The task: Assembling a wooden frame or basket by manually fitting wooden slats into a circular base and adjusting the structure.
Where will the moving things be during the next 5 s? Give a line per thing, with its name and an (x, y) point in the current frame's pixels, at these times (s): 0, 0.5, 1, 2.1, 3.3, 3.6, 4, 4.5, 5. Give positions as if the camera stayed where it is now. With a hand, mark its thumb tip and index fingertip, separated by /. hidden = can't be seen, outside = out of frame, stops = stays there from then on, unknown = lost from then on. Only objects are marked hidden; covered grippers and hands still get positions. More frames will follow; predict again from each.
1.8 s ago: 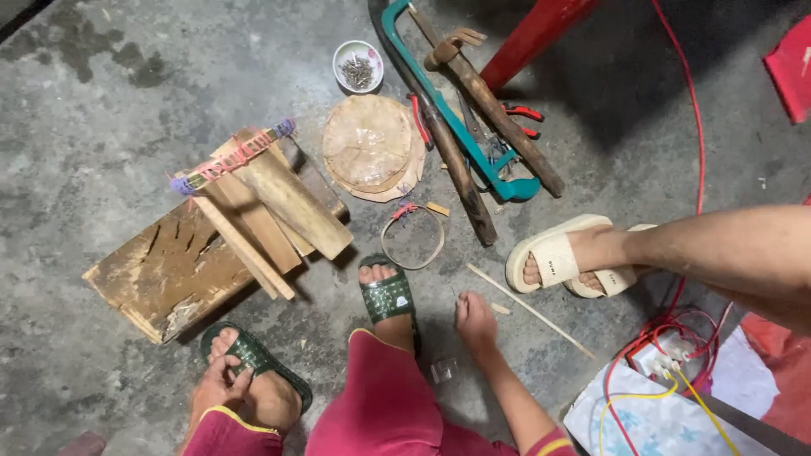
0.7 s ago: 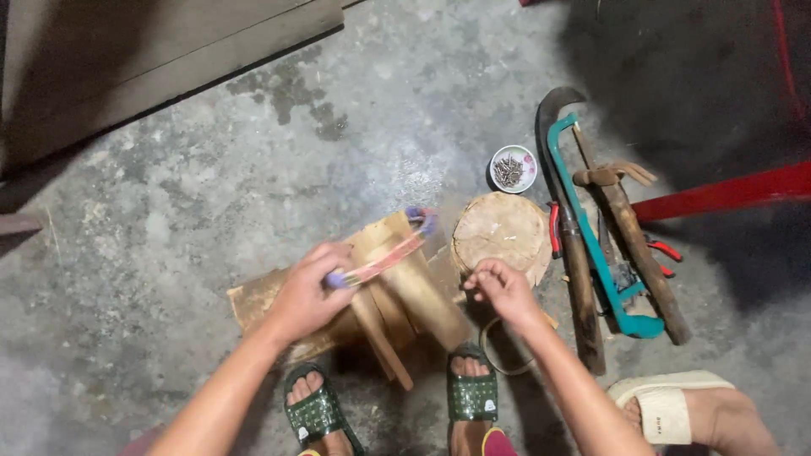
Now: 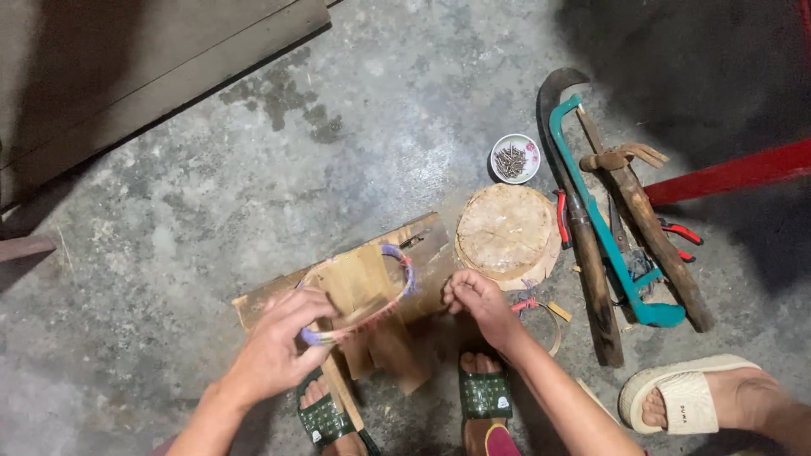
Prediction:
wooden slat basket frame with pink and purple wrapped hoop: (361, 317) (341, 322) (335, 318) (358, 317) (329, 320) stops
purple wrapped hoop with a single wooden slat: hidden (758, 372) (758, 372) (546, 294) outside outside (299, 451) (310, 401) (307, 394)
left hand: (331, 344)/(336, 320) (304, 312)/(302, 285) (291, 334)/(274, 268) (310, 322)/(310, 282) (291, 396)/(328, 365) (332, 403)/(346, 380) (265, 360)/(281, 349) (304, 304)/(317, 279) (312, 307)/(327, 289)
right hand: (455, 287)/(449, 292) (453, 334)/(445, 336) (493, 341)/(482, 334) (547, 320)/(575, 315) outside (401, 425)/(387, 394) (377, 444)/(372, 395) (376, 396)/(373, 366) (371, 390)/(367, 363)

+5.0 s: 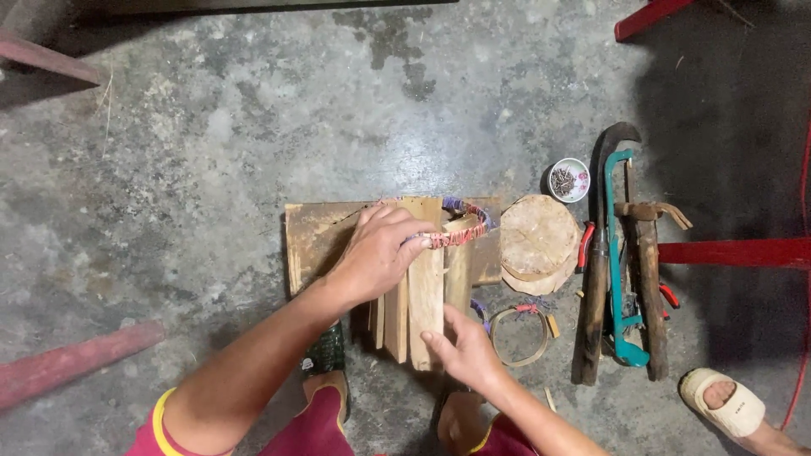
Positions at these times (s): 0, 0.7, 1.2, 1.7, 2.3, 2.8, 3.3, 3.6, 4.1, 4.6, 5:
wooden slat basket frame with pink and purple wrapped hoop: (416, 266) (417, 264) (419, 268) (420, 270) (425, 266) (420, 265) (417, 274) (414, 275) (421, 272) (410, 249) (347, 151)
purple wrapped hoop with a single wooden slat: (428, 314) (428, 342) (428, 325) (426, 324) (427, 316) (430, 319) (430, 330) (434, 340) (439, 335) (476, 319) (398, 131)
left hand: (426, 242)/(433, 231) (414, 236)/(421, 225) (421, 241)/(426, 222) (415, 241)/(423, 227) (413, 241)/(425, 205) (404, 260)/(409, 247) (391, 262)/(403, 253) (393, 280)/(405, 250) (395, 286)/(393, 298) (404, 357)/(398, 334) (398, 270)/(397, 250)
right hand: (429, 337)/(426, 313) (435, 358)/(423, 338) (434, 344)/(430, 324) (433, 339)/(426, 320) (432, 328)/(425, 306) (439, 325)/(429, 307) (443, 340)/(437, 326) (442, 328)/(437, 321) (443, 326)/(438, 318) (500, 343)/(504, 324) (534, 300)/(530, 277)

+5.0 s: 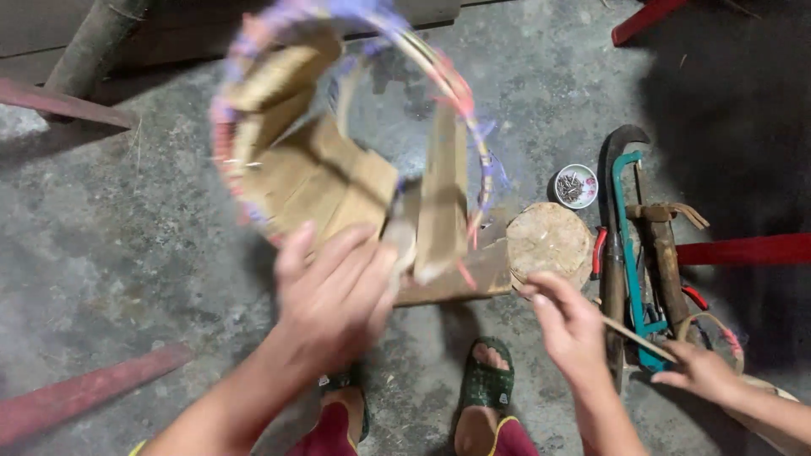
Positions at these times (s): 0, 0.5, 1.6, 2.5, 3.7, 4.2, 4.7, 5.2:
wooden slat basket frame with pink and purple wrapped hoop: (348, 165) (422, 200) (417, 216) (421, 218) (404, 217) (383, 232) (396, 228) (421, 216)
purple wrapped hoop with a single wooden slat: (393, 146) (442, 131) (433, 149) (443, 152) (412, 153) (398, 173) (417, 171) (429, 151)
left hand: (392, 267)/(390, 249) (418, 269)/(419, 261) (395, 290)/(382, 278) (401, 284)/(397, 271) (424, 323)/(415, 318) (419, 316)/(419, 279) (427, 323)/(437, 276) (412, 320)/(388, 312)
right hand: (536, 302)/(530, 279) (448, 289)/(454, 278) (452, 309)/(464, 323) (418, 281)/(418, 279) (447, 290)/(454, 294) (451, 291)/(449, 300) (650, 304)/(646, 297) (653, 280)/(667, 265)

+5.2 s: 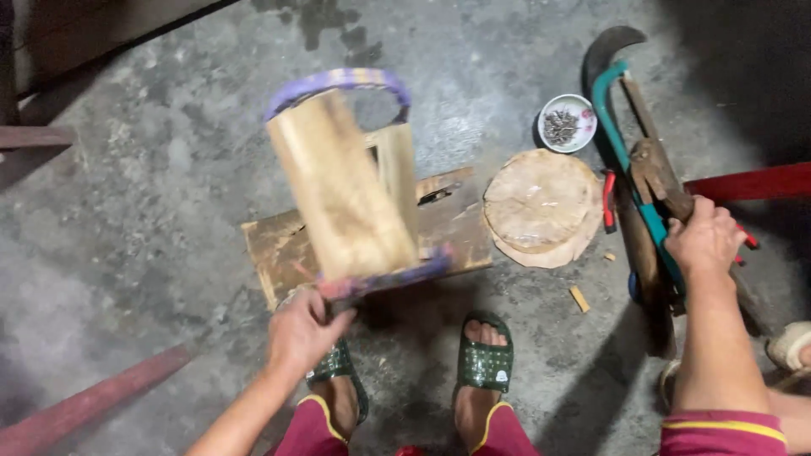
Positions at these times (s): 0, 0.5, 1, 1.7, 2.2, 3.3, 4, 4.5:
wooden slat basket frame with pink and purple wrapped hoop: (352, 193) (374, 164) (275, 204) (228, 153) (308, 180) (323, 167) (340, 174) (327, 167)
purple wrapped hoop with a single wooden slat: (348, 108) (359, 92) (252, 136) (224, 139) (246, 115) (254, 118) (361, 65) (353, 83)
claw hammer with wooden handle: (687, 218) (675, 218) (505, 298) (524, 302) (403, 274) stops
left hand: (351, 317)/(321, 312) (333, 266)/(332, 253) (325, 278)/(332, 274) (204, 198)/(183, 170) (307, 263)/(284, 218) (317, 246)/(306, 198) (336, 254)/(329, 220) (326, 241)/(308, 205)
right hand: (675, 223)/(697, 202) (665, 258)/(696, 233) (505, 324)/(520, 301) (550, 306)/(565, 284) (383, 250)/(398, 249) (365, 139)/(360, 123) (394, 153)/(404, 142) (361, 206)/(372, 183)

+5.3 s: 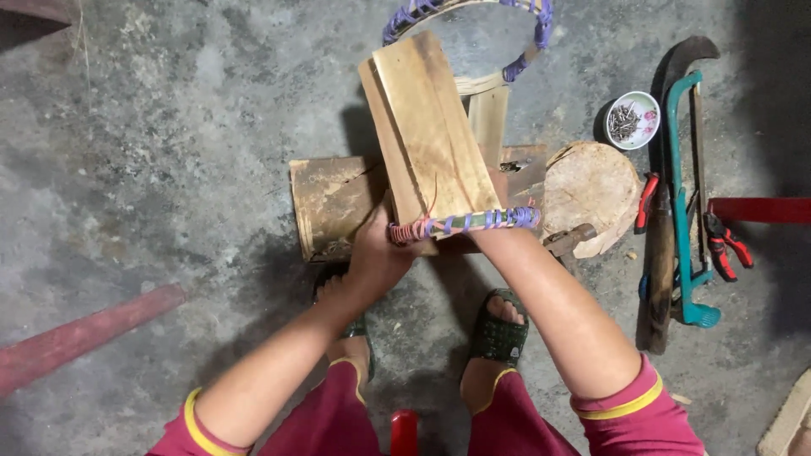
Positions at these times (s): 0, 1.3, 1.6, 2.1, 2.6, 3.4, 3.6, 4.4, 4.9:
wooden slat basket frame with pink and purple wrapped hoop: (437, 139) (412, 169) (419, 162) (398, 174) (437, 154) (416, 163) (435, 156) (424, 154) (434, 159)
purple wrapped hoop with a single wooden slat: (471, 57) (421, 79) (436, 75) (392, 103) (437, 73) (459, 71) (466, 72) (450, 74) (454, 81)
left hand: (429, 244)/(396, 192) (417, 243)/(387, 258) (427, 257)/(405, 262) (420, 253)/(404, 251) (421, 249)/(415, 245) (437, 248)/(416, 256) (426, 256)/(412, 247) (423, 246)/(414, 231) (437, 245)/(418, 233)
right hand: (439, 186)/(458, 177) (433, 187)/(453, 145) (423, 197)/(460, 140) (419, 209)/(412, 183) (433, 211)/(436, 181) (438, 170)/(436, 153) (438, 192)/(444, 177) (446, 198)/(461, 197) (469, 216)/(480, 201)

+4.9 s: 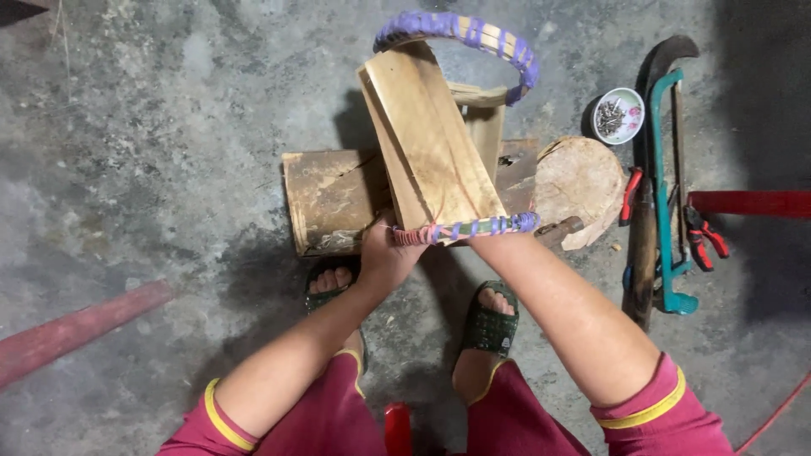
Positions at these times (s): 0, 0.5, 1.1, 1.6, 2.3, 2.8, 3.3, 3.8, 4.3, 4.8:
wooden slat basket frame with pink and purple wrapped hoop: (437, 149) (438, 152) (443, 135) (462, 133) (463, 136) (456, 152) (456, 131) (462, 131) (461, 130) (469, 130)
purple wrapped hoop with a single wooden slat: (459, 70) (466, 75) (487, 76) (513, 88) (528, 72) (507, 82) (538, 79) (537, 94) (546, 93) (544, 81)
left hand: (440, 238)/(420, 225) (426, 251)/(407, 233) (438, 226)/(421, 217) (431, 232)/(426, 210) (421, 225)/(411, 219) (411, 223)/(398, 220) (414, 210)/(404, 206) (413, 204)/(399, 206) (411, 203)/(399, 201) (406, 215)/(399, 206)
right hand: (470, 209)/(481, 194) (451, 199)/(455, 171) (476, 223)/(452, 191) (446, 234)/(450, 217) (464, 226)/(452, 201) (532, 160)/(554, 106) (526, 123)/(526, 129) (516, 133)/(515, 136) (547, 256)/(534, 257) (446, 204)/(417, 173)

